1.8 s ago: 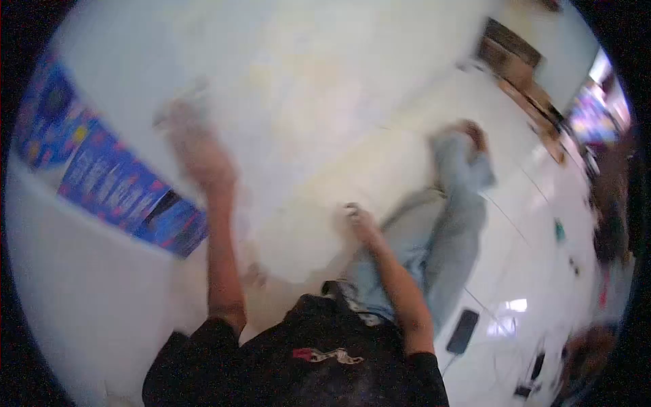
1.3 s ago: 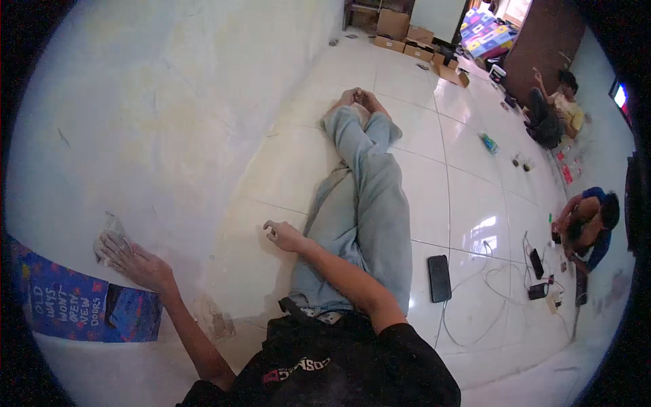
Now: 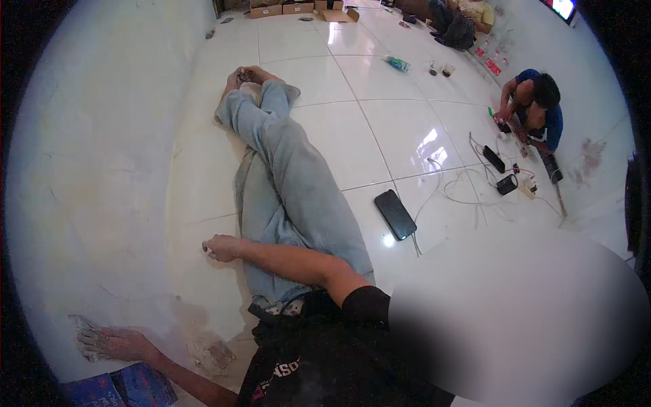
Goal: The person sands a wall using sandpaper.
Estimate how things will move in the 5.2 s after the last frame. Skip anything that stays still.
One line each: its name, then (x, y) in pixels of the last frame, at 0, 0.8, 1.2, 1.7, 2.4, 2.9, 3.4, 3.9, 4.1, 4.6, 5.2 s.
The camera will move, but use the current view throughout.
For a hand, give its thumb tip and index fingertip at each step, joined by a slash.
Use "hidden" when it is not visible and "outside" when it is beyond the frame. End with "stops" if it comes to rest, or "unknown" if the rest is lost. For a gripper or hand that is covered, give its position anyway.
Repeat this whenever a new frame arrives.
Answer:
piece of sandpaper: (84, 337) (82, 332) (91, 332) (78, 331) (136, 271) (89, 338) (75, 323) (85, 323) stops
left hand: (101, 327)/(80, 325) (101, 326)/(79, 328) (103, 322)/(81, 325) (93, 322)/(70, 325) (119, 287)/(124, 267) (96, 325)/(75, 326) (87, 309)/(66, 314) (93, 312)/(70, 310) (103, 315)/(80, 313) (102, 313)/(79, 312) (98, 312)/(76, 311)
right hand: (211, 255)/(207, 248) (217, 257)/(205, 252) (208, 254)/(203, 249) (208, 254)/(202, 249) (209, 255)/(203, 249) (209, 256)/(202, 249) (210, 254)/(202, 248) (188, 262)/(182, 259) (146, 275)/(143, 301) (182, 269)/outside (146, 199)/(137, 284)

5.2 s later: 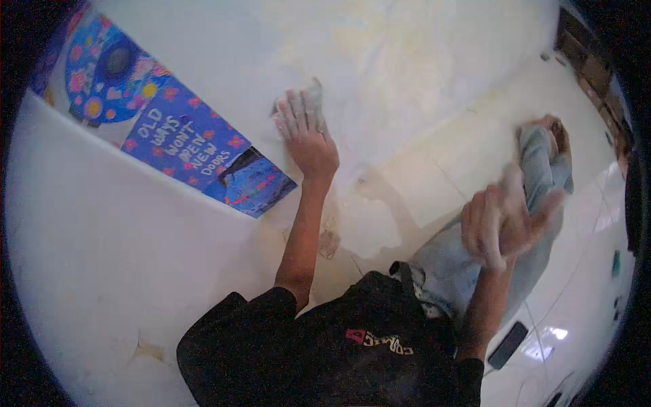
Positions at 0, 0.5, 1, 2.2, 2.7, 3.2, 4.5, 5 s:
piece of sandpaper: (299, 108) (299, 100) (300, 80) (310, 98) (306, 97) (312, 99) (306, 96) (305, 97)
left hand: (321, 114)/(302, 87) (319, 107)/(302, 75) (319, 93)/(306, 62) (326, 115)/(318, 83) (321, 115)/(311, 83) (332, 122)/(324, 81) (326, 115)/(311, 83) (323, 115)/(315, 82)
right hand: (558, 183)/(503, 209) (457, 172)/(446, 178) (450, 179)/(446, 182) (442, 183)/(442, 187) (441, 187)/(441, 188) (439, 190)/(440, 190) stops

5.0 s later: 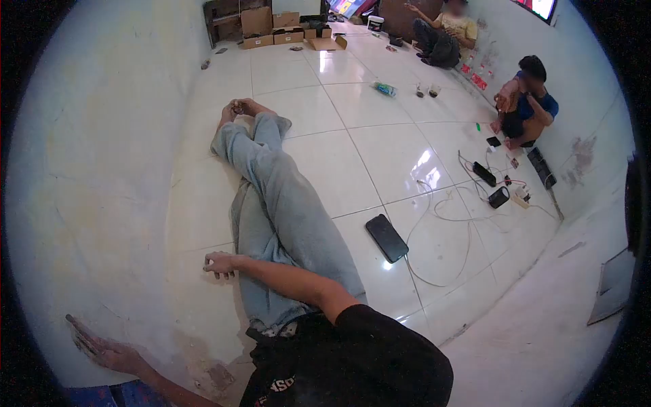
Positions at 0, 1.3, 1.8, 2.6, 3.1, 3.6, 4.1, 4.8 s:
piece of sandpaper: (80, 336) (86, 345) (70, 337) (101, 342) (96, 339) (103, 343) (65, 324) (77, 330)
left hand: (94, 334)/(74, 321) (96, 335)/(76, 333) (84, 336)/(60, 326) (110, 338)/(84, 329) (105, 336)/(78, 325) (110, 339)/(84, 327) (84, 326)/(62, 315) (92, 330)/(71, 320)

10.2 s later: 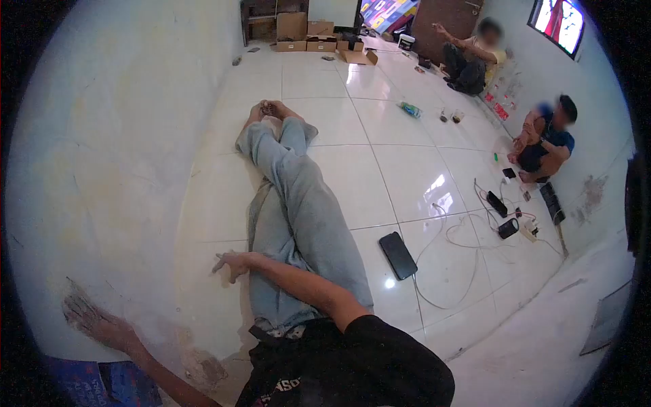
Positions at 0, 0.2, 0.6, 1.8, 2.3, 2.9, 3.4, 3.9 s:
right hand: (223, 274)/(215, 267) (226, 274)/(223, 267) (229, 267)/(231, 262) (226, 266)/(217, 260) (232, 284)/(224, 279) (230, 283)/(221, 275) stops

